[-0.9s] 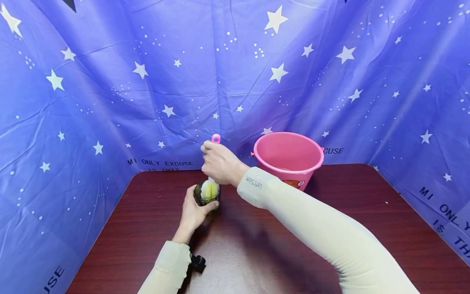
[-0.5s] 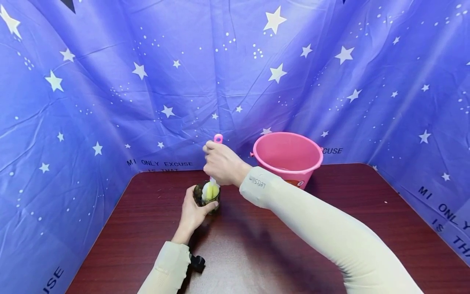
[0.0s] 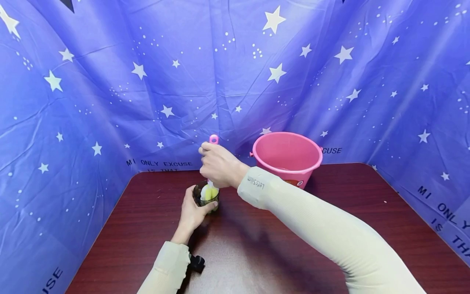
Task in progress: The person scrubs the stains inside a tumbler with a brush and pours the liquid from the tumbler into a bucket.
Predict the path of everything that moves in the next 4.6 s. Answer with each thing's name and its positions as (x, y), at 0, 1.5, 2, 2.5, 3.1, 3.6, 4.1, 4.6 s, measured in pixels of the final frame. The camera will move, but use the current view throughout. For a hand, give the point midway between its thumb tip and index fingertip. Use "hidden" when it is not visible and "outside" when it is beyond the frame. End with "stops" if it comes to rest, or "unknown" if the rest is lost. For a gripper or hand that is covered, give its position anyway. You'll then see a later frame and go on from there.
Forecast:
sponge brush with pink handle: (211, 171) (202, 172) (208, 167) (212, 167) (210, 171) (205, 173) (205, 172) (210, 169)
right hand: (218, 174) (205, 171) (212, 168) (219, 169) (216, 175) (209, 176) (209, 174) (214, 171)

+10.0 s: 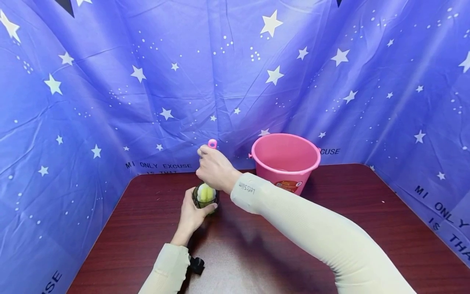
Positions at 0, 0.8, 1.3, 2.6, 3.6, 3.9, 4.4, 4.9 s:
sponge brush with pink handle: (209, 173) (212, 173) (210, 175) (207, 173) (214, 171) (215, 170) (218, 169) (220, 170)
right hand: (212, 173) (217, 176) (215, 180) (210, 171) (219, 167) (221, 167) (223, 166) (225, 166)

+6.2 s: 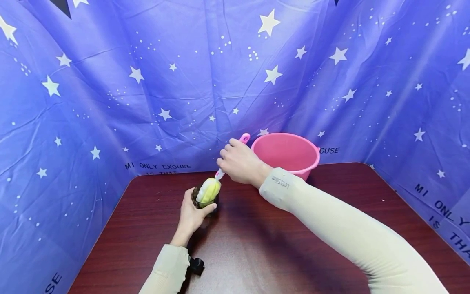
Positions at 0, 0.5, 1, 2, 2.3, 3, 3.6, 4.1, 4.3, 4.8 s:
sponge brush with pink handle: (224, 169) (226, 169) (228, 170) (233, 172) (234, 173) (237, 176) (239, 178) stops
right hand: (232, 164) (234, 164) (239, 165) (242, 168) (244, 171) (247, 175) (249, 177) (251, 179) stops

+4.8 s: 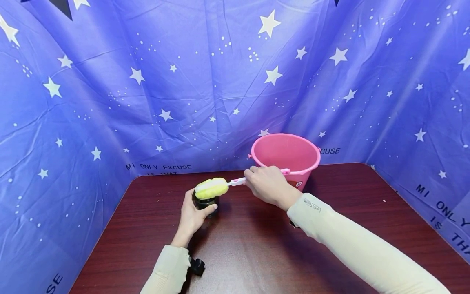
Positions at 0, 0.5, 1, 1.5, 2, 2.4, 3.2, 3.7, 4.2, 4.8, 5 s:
sponge brush with pink handle: (242, 181) (243, 181) (244, 183) (246, 186) (247, 187) (248, 189) (248, 192) (249, 195) (251, 196) (259, 199) (261, 200)
right hand: (253, 181) (255, 182) (256, 184) (257, 187) (259, 189) (259, 191) (261, 196) (261, 198) (264, 200) (271, 205) (273, 205)

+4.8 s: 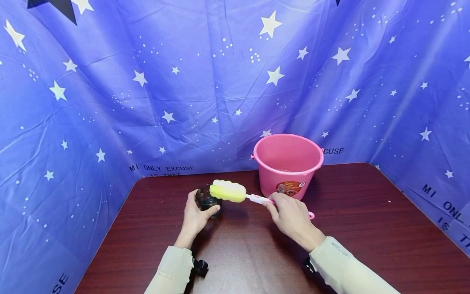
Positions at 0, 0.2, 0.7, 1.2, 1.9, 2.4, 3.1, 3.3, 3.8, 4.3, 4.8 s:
sponge brush with pink handle: (261, 200) (263, 201) (268, 202) (273, 204) (276, 208) (277, 211) (277, 213) (277, 214) (275, 217) stops
right hand: (274, 205) (276, 206) (281, 207) (286, 209) (289, 214) (289, 217) (288, 218) (288, 219) (287, 221) stops

